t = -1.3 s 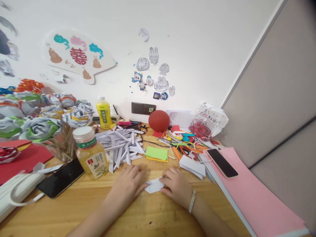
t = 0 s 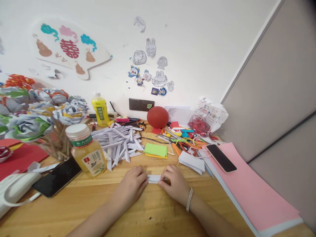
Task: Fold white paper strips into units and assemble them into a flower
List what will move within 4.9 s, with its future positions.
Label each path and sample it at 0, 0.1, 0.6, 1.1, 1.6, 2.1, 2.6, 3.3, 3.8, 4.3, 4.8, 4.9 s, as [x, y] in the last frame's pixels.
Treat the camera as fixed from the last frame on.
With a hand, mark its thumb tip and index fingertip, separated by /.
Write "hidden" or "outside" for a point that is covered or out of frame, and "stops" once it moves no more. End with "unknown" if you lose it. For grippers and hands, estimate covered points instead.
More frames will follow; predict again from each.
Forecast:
left hand: [146, 179]/[145, 184] [146, 178]/[146, 182] [146, 184]/[148, 185] [144, 185]/[148, 185] [142, 185]/[146, 183] [149, 184]/[152, 183] [146, 180]/[145, 185] [148, 178]/[146, 182] [147, 178]/[144, 179] [151, 181]/[148, 183] [151, 183]/[146, 195] [151, 183]/[146, 196]

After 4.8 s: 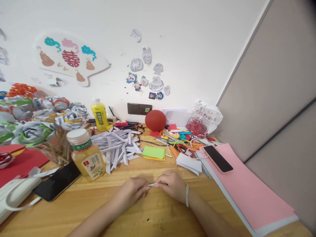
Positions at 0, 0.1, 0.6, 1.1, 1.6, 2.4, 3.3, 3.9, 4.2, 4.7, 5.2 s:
white folded paper strip: [153, 185] [154, 184] [155, 180] [153, 187] [153, 183] [131, 157] [134, 167] [126, 158] [131, 159] stops
white paper slip: hidden hidden hidden hidden hidden hidden [183, 160] [181, 160] [181, 160] [156, 179] [157, 178]
left hand: [149, 185]/[145, 197] [149, 185]/[144, 198] [147, 179]/[141, 189] [149, 185]/[148, 193] [146, 183]/[143, 192] [126, 158]/[111, 144] [129, 169]/[134, 167] [122, 165]/[129, 153] [130, 167]/[135, 159] [150, 187]/[155, 184] [149, 187]/[153, 186]
right hand: [154, 185]/[155, 186] [157, 184]/[158, 187] [161, 177]/[161, 186] [158, 183]/[156, 188] [159, 181]/[157, 186] [168, 171]/[162, 173] [187, 160]/[184, 163] [186, 160]/[184, 165] [183, 157]/[179, 158] [159, 178]/[156, 179] [208, 154]/[216, 152]

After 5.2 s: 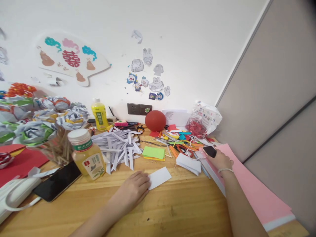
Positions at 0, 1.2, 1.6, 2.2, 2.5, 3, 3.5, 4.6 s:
left hand: [149, 187]/[153, 186] [150, 190]/[151, 184] [148, 186]/[150, 184] [161, 209]/[165, 197] [161, 213]/[163, 193] [155, 214]/[163, 190] [157, 211]/[163, 188] [160, 212]/[164, 191]
right hand: [208, 154]/[215, 152] [196, 151]/[195, 147] [160, 187]/[156, 182] [158, 178]/[158, 182] [158, 177]/[157, 179] [157, 174]/[157, 176] stops

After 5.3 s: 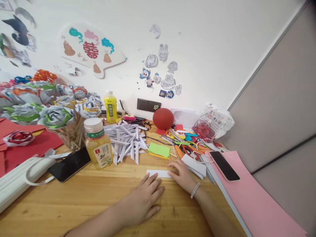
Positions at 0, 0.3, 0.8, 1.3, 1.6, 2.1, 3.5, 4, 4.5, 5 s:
white paper slip: [159, 174] [158, 174] [158, 173] [161, 175] [159, 175] [153, 180] [154, 175] [154, 173] stops
left hand: [157, 209]/[167, 190] [146, 200]/[161, 189] [146, 184]/[150, 187] [155, 180]/[162, 174] [155, 181]/[155, 182] [151, 177]/[152, 178] [152, 184]/[150, 186] [153, 180]/[151, 182] [153, 179]/[150, 182] [154, 177]/[151, 181]
right hand: [169, 173]/[167, 167] [166, 176]/[165, 168] [170, 175]/[166, 170] [163, 174]/[163, 174] [163, 179]/[160, 177] [158, 185]/[156, 189] [157, 186]/[159, 184] [156, 182]/[158, 181] [155, 180]/[158, 180] [157, 177]/[159, 179]

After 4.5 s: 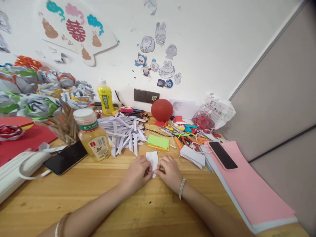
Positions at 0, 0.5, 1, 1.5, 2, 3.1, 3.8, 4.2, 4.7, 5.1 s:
white paper slip: [153, 163] [153, 163] [155, 163] [154, 165] [154, 164] [154, 164] [153, 165] [156, 167] [154, 172] [153, 167]
left hand: [153, 171]/[150, 173] [153, 168]/[150, 172] [154, 171]/[150, 171] [154, 170]/[150, 171] [154, 170]/[150, 171] [154, 170]/[150, 171] [147, 163]/[148, 156] [147, 174]/[151, 175] [150, 176]/[155, 179] [149, 173]/[151, 175]
right hand: [154, 171]/[158, 171] [156, 168]/[159, 170] [155, 177]/[157, 168] [161, 167]/[158, 168] [157, 173]/[158, 173] [158, 173]/[157, 167] [156, 177]/[156, 167] [169, 164]/[165, 159] [156, 186]/[154, 182] [156, 181]/[156, 179]

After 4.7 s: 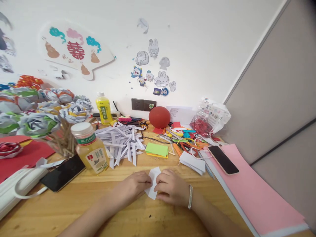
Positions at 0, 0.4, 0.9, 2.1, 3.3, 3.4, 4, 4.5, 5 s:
white paper slip: [154, 182] [153, 177] [153, 179] [154, 175] [153, 175] [153, 175] [153, 177] stops
left hand: [150, 187]/[155, 190] [149, 184]/[151, 186] [152, 189]/[152, 193] [151, 183]/[149, 185] [152, 182]/[149, 185] [152, 182]/[149, 185] [151, 183]/[149, 185] [151, 183]/[149, 185] [145, 179]/[153, 174]
right hand: [156, 197]/[155, 193] [156, 193]/[156, 190] [157, 190]/[158, 189] [152, 189]/[157, 182] [156, 183]/[158, 183] [156, 182]/[158, 183] [154, 191]/[156, 178] [156, 183]/[157, 177] [159, 189]/[157, 178]

